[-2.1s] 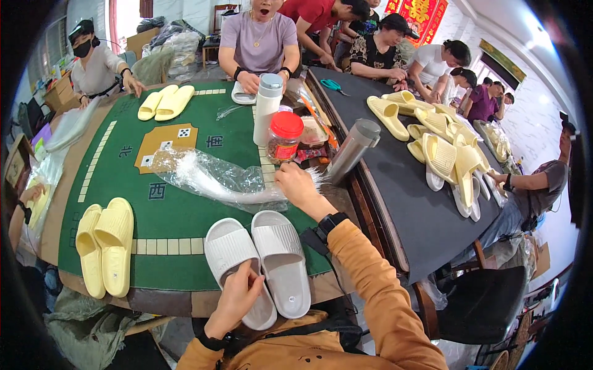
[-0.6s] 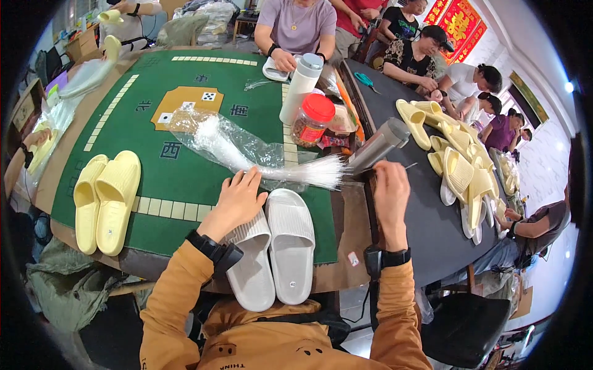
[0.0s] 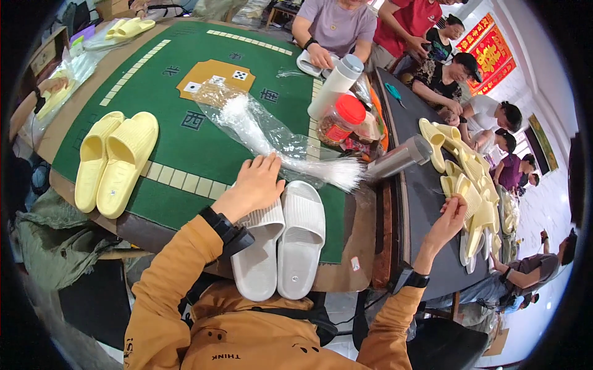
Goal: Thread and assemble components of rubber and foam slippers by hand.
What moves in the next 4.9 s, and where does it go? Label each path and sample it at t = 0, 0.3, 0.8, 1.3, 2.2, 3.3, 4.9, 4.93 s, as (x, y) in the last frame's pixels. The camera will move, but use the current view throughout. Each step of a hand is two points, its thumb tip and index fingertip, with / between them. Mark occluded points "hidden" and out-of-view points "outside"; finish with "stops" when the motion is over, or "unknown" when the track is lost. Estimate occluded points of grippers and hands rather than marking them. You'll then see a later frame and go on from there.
thin white plastic tie: (443, 195) (452, 203) (341, 218) (310, 261) (275, 270) (282, 241) (278, 187) (279, 188)
white foam slipper: (257, 240) (257, 240) (257, 240) (257, 240) (254, 234) (249, 232) (244, 239) (245, 240)
white foam slipper with size sticker: (301, 239) (301, 239) (301, 239) (301, 239) (302, 238) (300, 237) (302, 251) (302, 251)
left hand: (279, 182)/(275, 157) (278, 181)/(274, 159) (279, 240)/(297, 222) (268, 240)/(271, 234) (231, 287)/(235, 275) (251, 274)/(251, 258) (276, 251)/(261, 237) (277, 251)/(262, 236)
right hand: (455, 197)/(451, 194) (465, 208)/(460, 204) (369, 225)/(367, 221) (330, 269)/(327, 265) (298, 279)/(295, 276) (300, 262)/(295, 249) (314, 240)/(309, 230) (318, 233)/(313, 224)

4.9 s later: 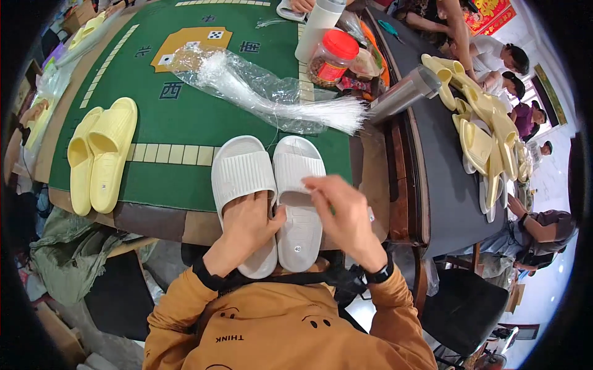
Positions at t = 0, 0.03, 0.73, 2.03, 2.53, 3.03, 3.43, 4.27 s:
thin white plastic tie: (273, 141) (274, 141) (277, 136) (267, 132) (274, 118) (275, 123) (271, 122) (281, 124)
white foam slipper: (246, 203) (246, 204) (248, 206) (250, 219) stops
left hand: (281, 211)/(263, 198) (281, 211)/(264, 197) (283, 210)/(266, 199) (280, 170)/(280, 162) (273, 130)/(275, 119) (275, 131)/(277, 124) (267, 122)/(274, 124) (279, 123)/(281, 127)
right hand: (318, 193)/(310, 183) (321, 185)/(314, 175) (295, 150)/(304, 151) (270, 129)/(268, 125) (278, 126)/(278, 123) (283, 125)/(282, 120) (266, 189)/(254, 170) (256, 215)/(221, 212)

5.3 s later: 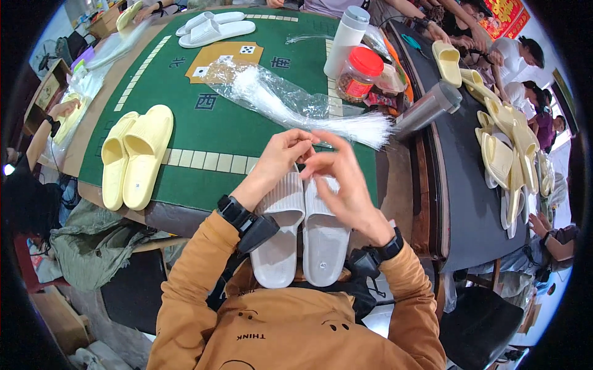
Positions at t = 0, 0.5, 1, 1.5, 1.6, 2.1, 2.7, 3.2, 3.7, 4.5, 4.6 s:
left hand: (308, 143)/(315, 144) (300, 139)/(305, 143) (292, 139)/(299, 141) (290, 140)/(295, 143) (290, 142)/(294, 146) (295, 147)/(296, 149) (302, 146)/(304, 148) (292, 144)/(294, 146) (294, 147)/(295, 149) (295, 151)/(293, 154) (293, 150)/(292, 153)
right hand: (308, 184)/(305, 164) (313, 142)/(310, 136) (312, 141)/(311, 137) (306, 141)/(304, 138) (305, 142)/(303, 138) (302, 146)/(302, 142) stops

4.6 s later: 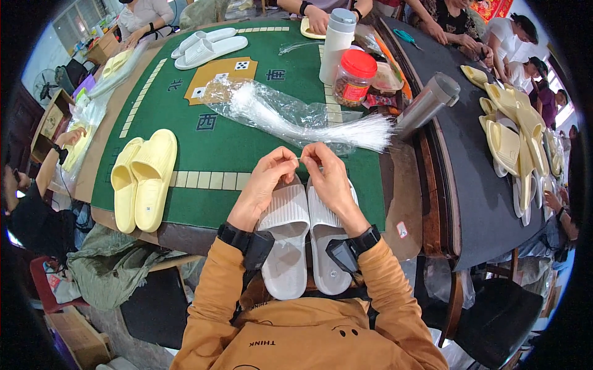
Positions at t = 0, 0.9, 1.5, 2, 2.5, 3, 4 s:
thin white plastic tie: (299, 159) (302, 159) (297, 161) (297, 161) (302, 164) (297, 168) (288, 177)
left hand: (296, 162)/(294, 164) (296, 163)/(294, 166) (285, 160)/(282, 170) (289, 161)/(287, 170) (294, 163)/(291, 172) (311, 170)/(309, 157) (352, 215)/(359, 188)
right hand: (307, 158)/(307, 155) (303, 160)/(303, 156) (294, 165)/(297, 160) (296, 166)/(300, 161) (307, 167)/(307, 163) (313, 177)/(307, 166) (256, 268)/(243, 239)

